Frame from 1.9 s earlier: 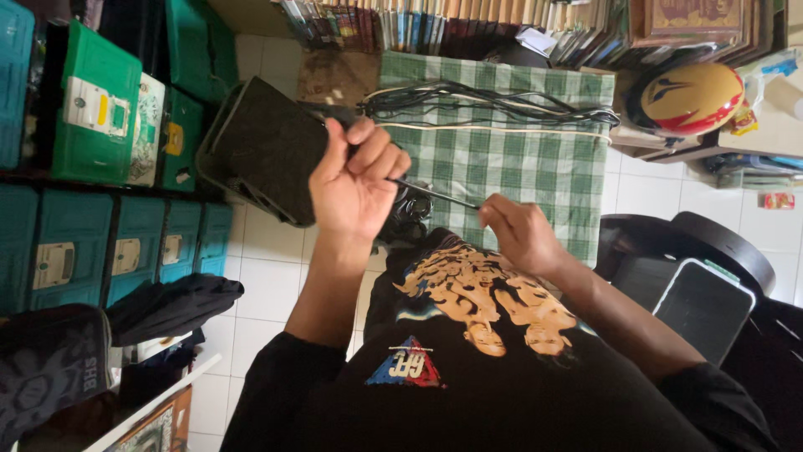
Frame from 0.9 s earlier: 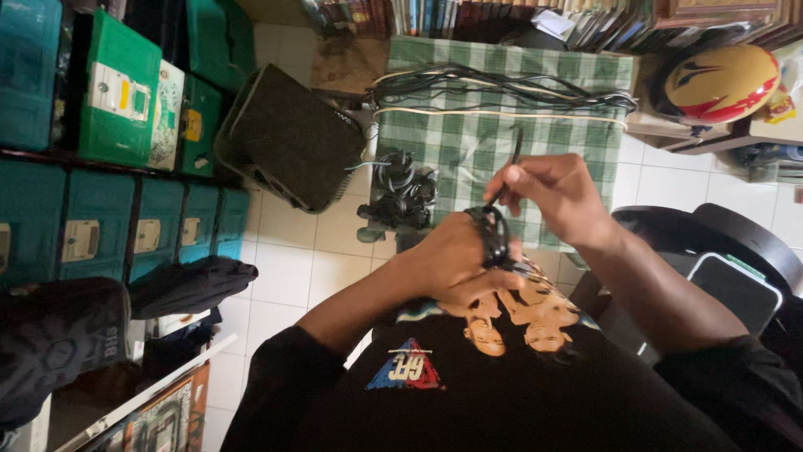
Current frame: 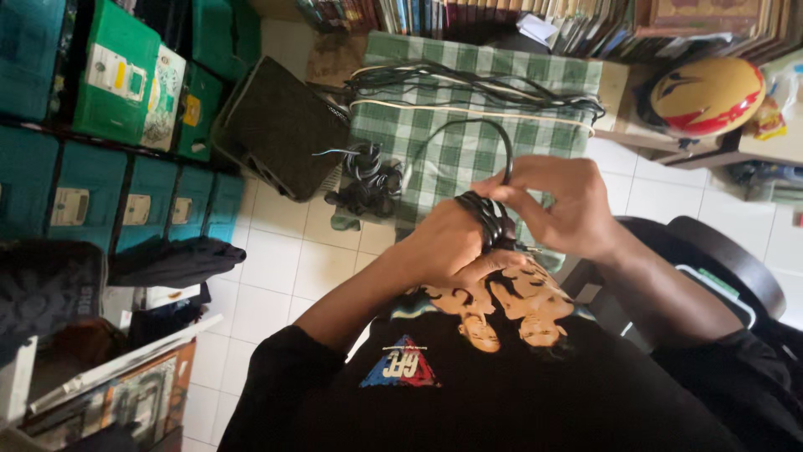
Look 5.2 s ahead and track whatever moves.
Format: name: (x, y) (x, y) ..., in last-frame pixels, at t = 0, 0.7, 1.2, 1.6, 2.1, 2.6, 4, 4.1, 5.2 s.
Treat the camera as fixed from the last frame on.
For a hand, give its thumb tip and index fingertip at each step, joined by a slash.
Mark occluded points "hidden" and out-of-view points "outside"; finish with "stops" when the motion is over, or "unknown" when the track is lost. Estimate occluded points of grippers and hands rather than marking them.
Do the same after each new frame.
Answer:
black power cable: (489, 217) (467, 167) (428, 156) (430, 150) (473, 160) (489, 175) (472, 167) (494, 184) (505, 192)
left hand: (523, 269)/(498, 248) (452, 147)/(465, 158) (332, 89)/(352, 96) (411, 113)/(427, 125) (466, 139)/(484, 144) (478, 181)/(481, 194) (450, 172)/(451, 182) (457, 184)/(462, 197) (502, 207)/(494, 200)
right hand: (494, 190)/(488, 186) (507, 192)/(493, 193) (518, 214)/(502, 213) (568, 162)/(537, 152) (497, 197)/(492, 181) (508, 222)/(505, 191) (507, 184)/(473, 207) (517, 177)/(484, 184) (514, 171)/(504, 175)

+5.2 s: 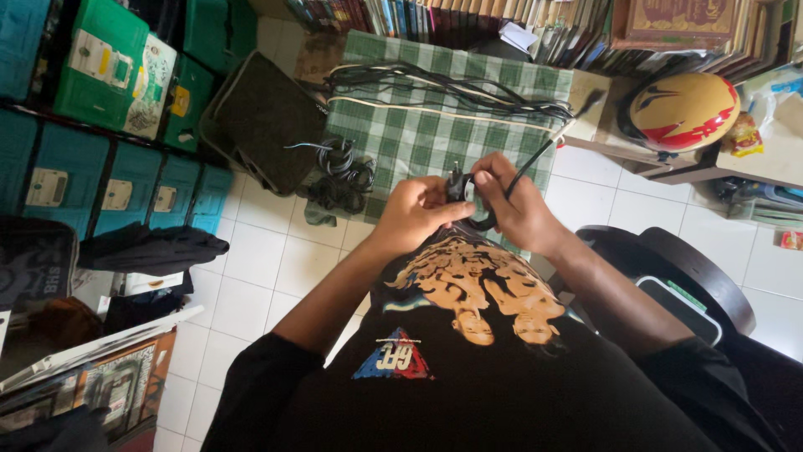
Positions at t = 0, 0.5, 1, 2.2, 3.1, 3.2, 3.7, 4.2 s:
black power cable: (473, 197) (451, 166) (431, 147) (478, 178) (441, 152) (446, 157) (479, 177) (483, 194)
left hand: (469, 211)/(463, 204) (442, 173)/(444, 178) (426, 151)/(426, 153) (467, 191)/(464, 193) (427, 153)/(430, 149) (434, 158)/(436, 160) (469, 177)/(469, 180) (475, 199)/(478, 202)
right hand: (481, 177)/(473, 181) (508, 158)/(508, 166) (545, 202)/(506, 198) (489, 199)/(484, 134) (498, 197)/(499, 216) (500, 200)/(501, 218) (504, 207)/(490, 183) (503, 188)/(502, 190)

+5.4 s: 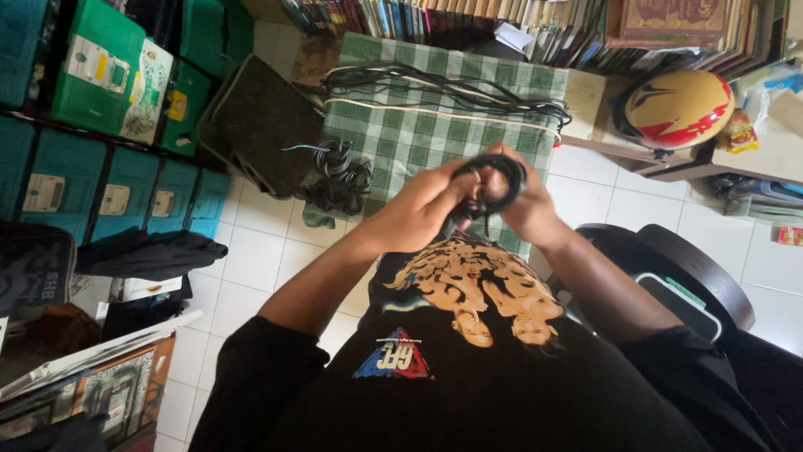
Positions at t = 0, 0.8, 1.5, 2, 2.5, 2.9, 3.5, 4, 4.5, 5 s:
black power cable: (489, 185) (442, 179) (463, 185) (482, 169) (445, 177) (380, 166) (335, 161) (353, 167) (346, 155) (350, 157)
left hand: (471, 179)/(485, 190) (423, 170)/(433, 165) (451, 170)/(456, 178) (478, 167)/(469, 163) (429, 150)/(440, 172) (356, 145)/(367, 159) (363, 189)/(345, 154) (383, 200)/(367, 168) (379, 177)/(360, 155) (370, 170)/(350, 144)
right hand: (494, 178)/(474, 179) (481, 204)/(470, 198) (486, 195)/(472, 199) (490, 192)/(497, 219) (461, 191)/(476, 217) (404, 189)/(421, 212) (358, 229)/(369, 228) (432, 163)/(418, 166) (445, 179)/(432, 205) (404, 206)/(419, 223)

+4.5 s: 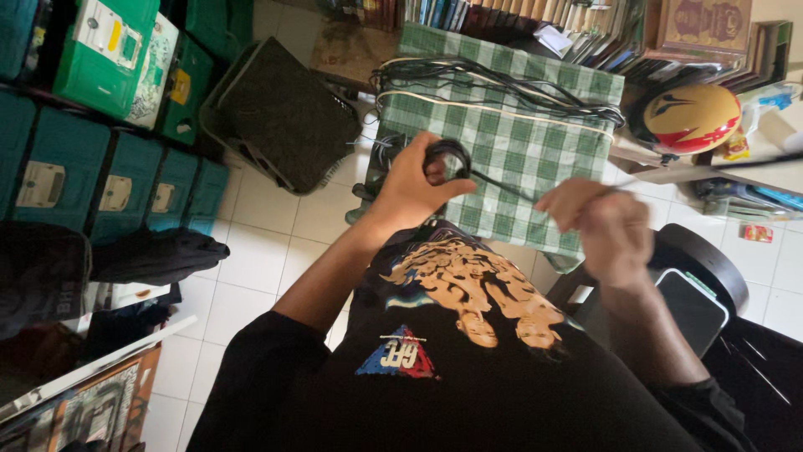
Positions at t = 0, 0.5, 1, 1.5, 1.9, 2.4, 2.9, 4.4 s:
black power cable: (448, 163) (442, 164) (480, 196) (447, 199) (453, 207) (442, 213) (416, 221) (466, 205)
left hand: (474, 187)/(449, 161) (457, 177)/(435, 147) (487, 217)/(479, 179) (461, 230)/(451, 197) (461, 231)/(450, 201) (445, 244)/(439, 209) (409, 244)/(407, 219) (437, 214)/(446, 212)
right hand: (596, 204)/(558, 227) (512, 223)/(524, 241) (479, 199)/(490, 162) (492, 200)/(490, 193) (466, 243)/(465, 206) (483, 213)/(512, 212) (507, 221)/(539, 236) (483, 197)/(480, 196)

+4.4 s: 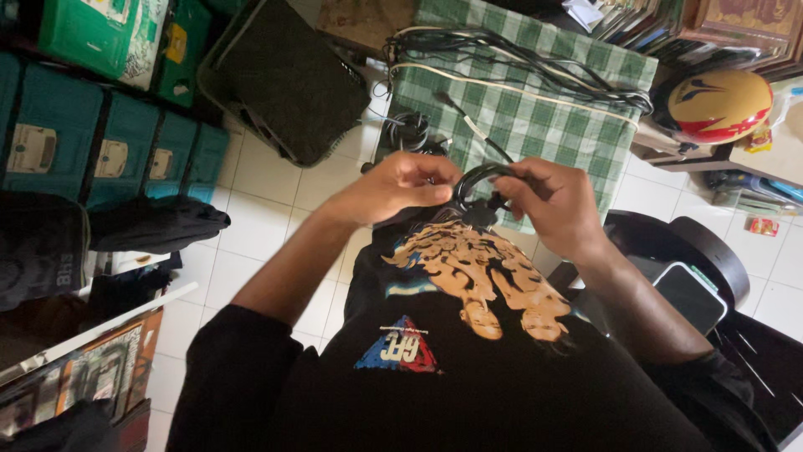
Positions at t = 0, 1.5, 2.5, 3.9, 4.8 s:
black power cable: (482, 191) (501, 175) (438, 127) (485, 184) (410, 171)
left hand: (452, 199)/(461, 197) (450, 194)/(486, 172) (432, 134)/(431, 127) (474, 196)/(482, 176) (405, 164)/(405, 166)
right hand: (500, 183)/(497, 183) (531, 167)/(516, 193) (544, 203)/(541, 170) (493, 193)/(502, 130) (525, 209)/(536, 225)

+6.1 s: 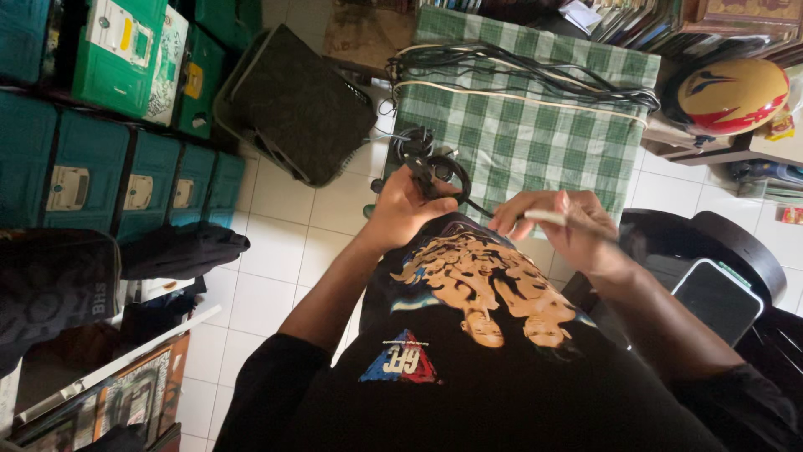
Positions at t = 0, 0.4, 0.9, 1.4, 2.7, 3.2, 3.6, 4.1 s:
black power cable: (440, 181) (444, 180) (442, 179) (449, 188) (441, 215) (446, 211) (441, 212) (455, 226)
left hand: (449, 206)/(442, 168) (458, 205)/(445, 172) (458, 201)/(442, 167) (470, 209)/(449, 180) (446, 243)/(439, 211) (453, 243)/(449, 230) (455, 242)/(444, 217) (465, 243)/(450, 234)
right hand: (530, 208)/(512, 231) (523, 203)/(515, 206) (507, 219)/(510, 228) (499, 216)/(524, 227) (507, 203)/(516, 207) (519, 210)/(568, 222) (504, 227)/(493, 216) (473, 264)/(512, 252)

